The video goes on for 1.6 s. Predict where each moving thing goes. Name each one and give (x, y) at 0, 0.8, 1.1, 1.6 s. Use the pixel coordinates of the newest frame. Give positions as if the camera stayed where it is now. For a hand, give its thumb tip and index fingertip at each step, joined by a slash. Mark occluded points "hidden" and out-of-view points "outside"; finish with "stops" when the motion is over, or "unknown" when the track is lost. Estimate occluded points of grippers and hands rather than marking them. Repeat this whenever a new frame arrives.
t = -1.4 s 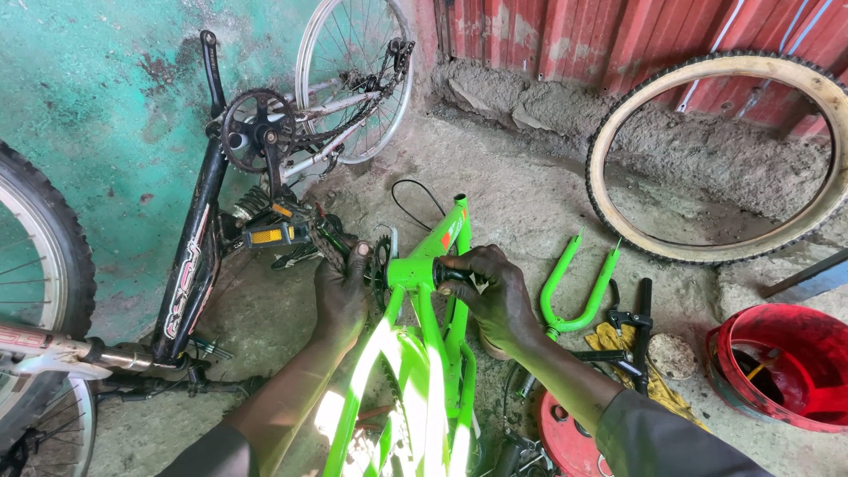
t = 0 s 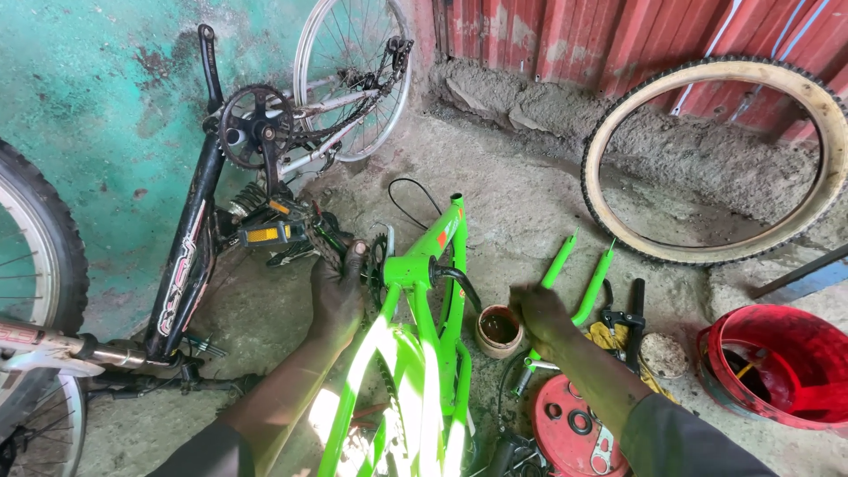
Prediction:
right hand: (514, 288)/(510, 293) (507, 305)/(501, 291) (516, 290)/(512, 291) (516, 291)/(507, 287)

